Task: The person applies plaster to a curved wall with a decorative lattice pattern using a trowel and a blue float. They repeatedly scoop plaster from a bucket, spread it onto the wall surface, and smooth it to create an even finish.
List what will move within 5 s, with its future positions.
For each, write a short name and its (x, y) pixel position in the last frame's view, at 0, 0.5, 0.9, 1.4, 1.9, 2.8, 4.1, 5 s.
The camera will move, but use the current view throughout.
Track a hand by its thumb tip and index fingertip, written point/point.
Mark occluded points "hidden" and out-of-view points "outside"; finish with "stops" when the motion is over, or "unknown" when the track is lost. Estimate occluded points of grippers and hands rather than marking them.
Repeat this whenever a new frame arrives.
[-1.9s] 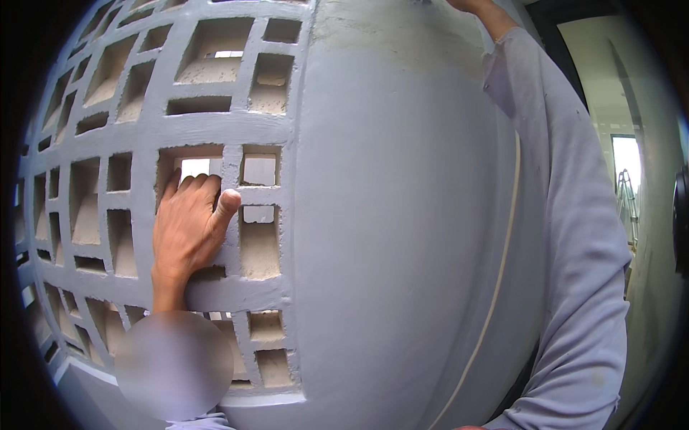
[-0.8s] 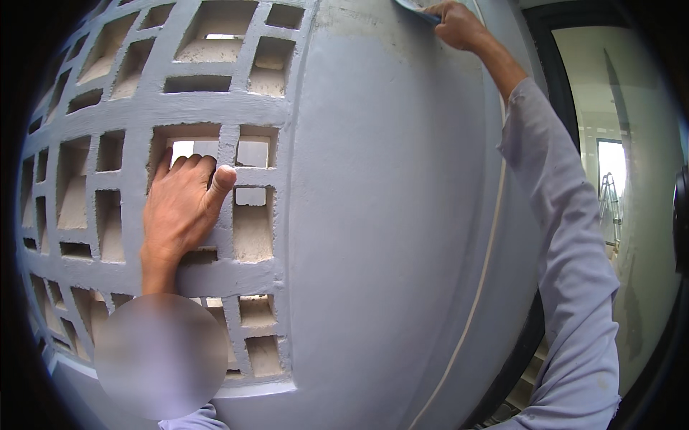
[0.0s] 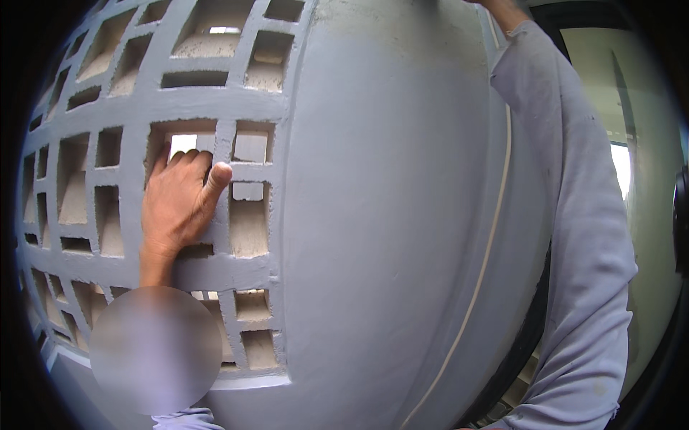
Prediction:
blue plastic float: (452, 4) outside (478, 5) (453, 42) hidden hidden hidden hidden
left hand: (232, 169)/(202, 176) (240, 163)/(218, 171) (237, 165)/(210, 171) (220, 166)/(195, 170) (241, 164)/(215, 164) (229, 168)/(205, 158) (218, 178)/(192, 159) (220, 164)/(200, 156)
right hand: outside outside (501, 16)/(492, 2) (480, 60)/(473, 52) (530, 12)/(525, 1) (508, 19)/(510, 15) (502, 9)/(504, 7) (531, 20)/(526, 9)

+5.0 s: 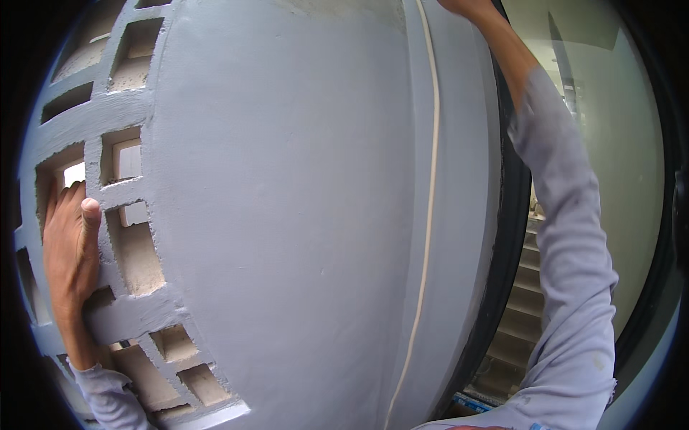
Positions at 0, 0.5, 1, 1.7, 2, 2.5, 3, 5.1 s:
blue plastic float: hidden hidden (402, 101) (400, 9) (431, 69) (414, 56) outside outside
right hand: outside (388, 22)/(389, 15) (429, 125)/(415, 114) (410, 20)/(411, 17) (460, 64)/(456, 57) (436, 65)/(424, 54) (398, 2)/outside outside

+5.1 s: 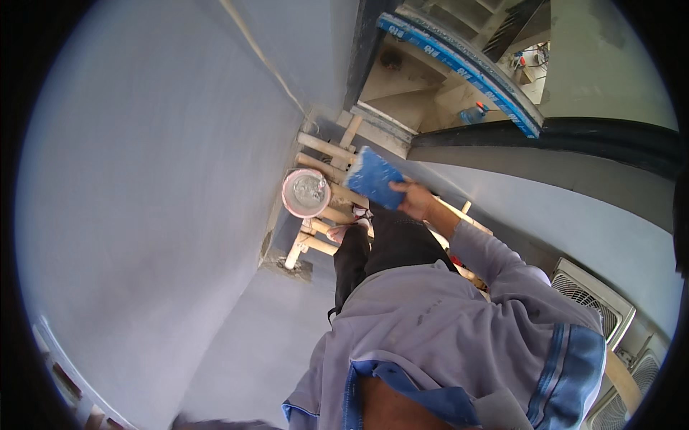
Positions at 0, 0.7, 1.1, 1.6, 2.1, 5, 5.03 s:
blue plastic float: (376, 178) (307, 259) (317, 270) (319, 273) (335, 264) hidden hidden
left hand: (125, 387)/(109, 363) (308, 270)/(319, 268) (315, 279)/(322, 276) (319, 282)/(327, 283) (337, 274)/(340, 277) (294, 153)/(294, 151) (295, 151)/(296, 150)
right hand: (389, 183)/(382, 180) (448, 121)/(445, 95) (480, 94)/(475, 68) (483, 98)/(476, 65) (401, 127)/(400, 105) (412, 89)/(408, 88) (412, 90)/(409, 88)

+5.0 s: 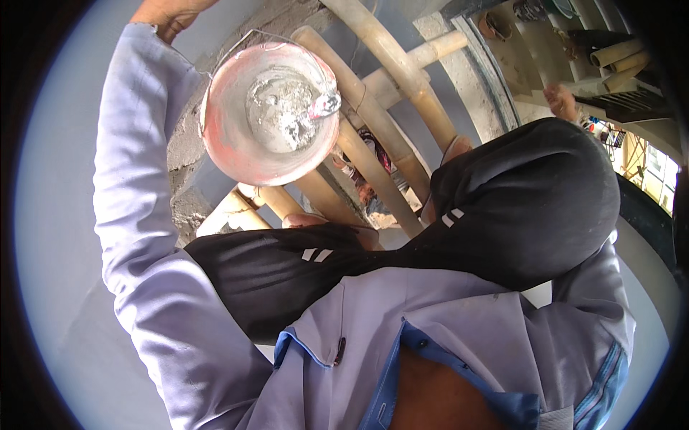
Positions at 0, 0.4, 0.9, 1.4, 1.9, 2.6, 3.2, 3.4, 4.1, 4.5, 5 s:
right hand: (560, 86)/(555, 80) (560, 81)/(556, 73) (535, 82)/(546, 73) (532, 80)/(534, 76) (520, 92)/(519, 91) (517, 85)/(514, 85) (515, 84)/(510, 82) (531, 76)/(527, 71) (552, 52)/(548, 47) (530, 59)/(527, 52) (504, 65)/(500, 59)

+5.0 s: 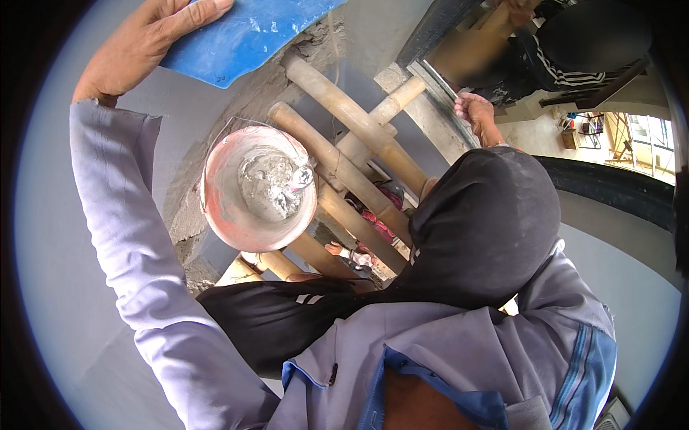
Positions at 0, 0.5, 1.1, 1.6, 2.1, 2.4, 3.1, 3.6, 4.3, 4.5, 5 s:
blue plastic float: (245, 34) (265, 20) (290, 17) (281, 28) (269, 36) (278, 32) (274, 36) (268, 31) stops
left hand: (224, 2)/(225, 22) (230, 15)/(224, 42) (259, 17)/(256, 37) (263, 22)/(253, 44) (245, 32)/(245, 49) (248, 26)/(248, 45) (244, 32)/(244, 49) (240, 25)/(234, 47) stops
right hand: (464, 99)/(460, 94) (461, 115)/(457, 114) (455, 122)/(452, 122) (471, 114)/(465, 111) (469, 115)/(463, 112) (467, 115)/(464, 113) (473, 119)/(470, 111) (472, 124)/(468, 117) (468, 127)/(462, 120) (471, 122)/(465, 115) (490, 102)/(486, 95)

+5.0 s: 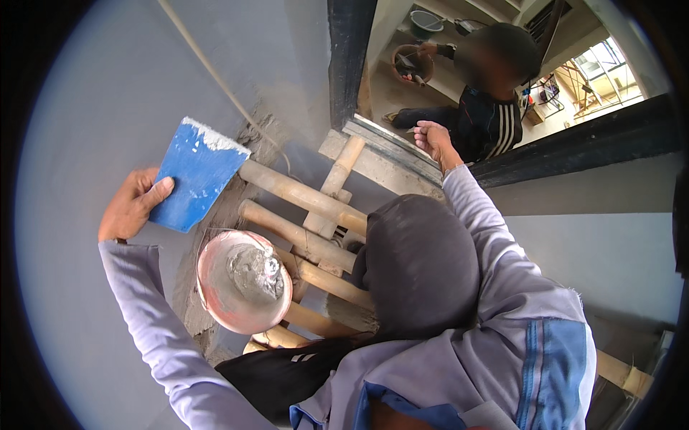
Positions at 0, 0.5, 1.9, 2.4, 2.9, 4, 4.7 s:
blue plastic float: (197, 173) (201, 174) (191, 210) (202, 219) (178, 225) (157, 240) (189, 230)
orange bucket with tools: (412, 64) (440, 66) (351, 158) (347, 155) (339, 160) (261, 174) (273, 163)
left hand: (173, 178)/(181, 190) (175, 182)/(182, 188) (165, 230)/(181, 230) (172, 225)/(185, 225) (149, 231)/(162, 231) (132, 265)/(152, 253) (166, 246)/(184, 244)
right hand: (423, 129)/(418, 123) (470, 44)/(472, 53) (380, 116)/(381, 141) (372, 108)/(372, 128) (372, 106)/(369, 130) (261, 102)/(263, 135) (303, 106)/(301, 85)

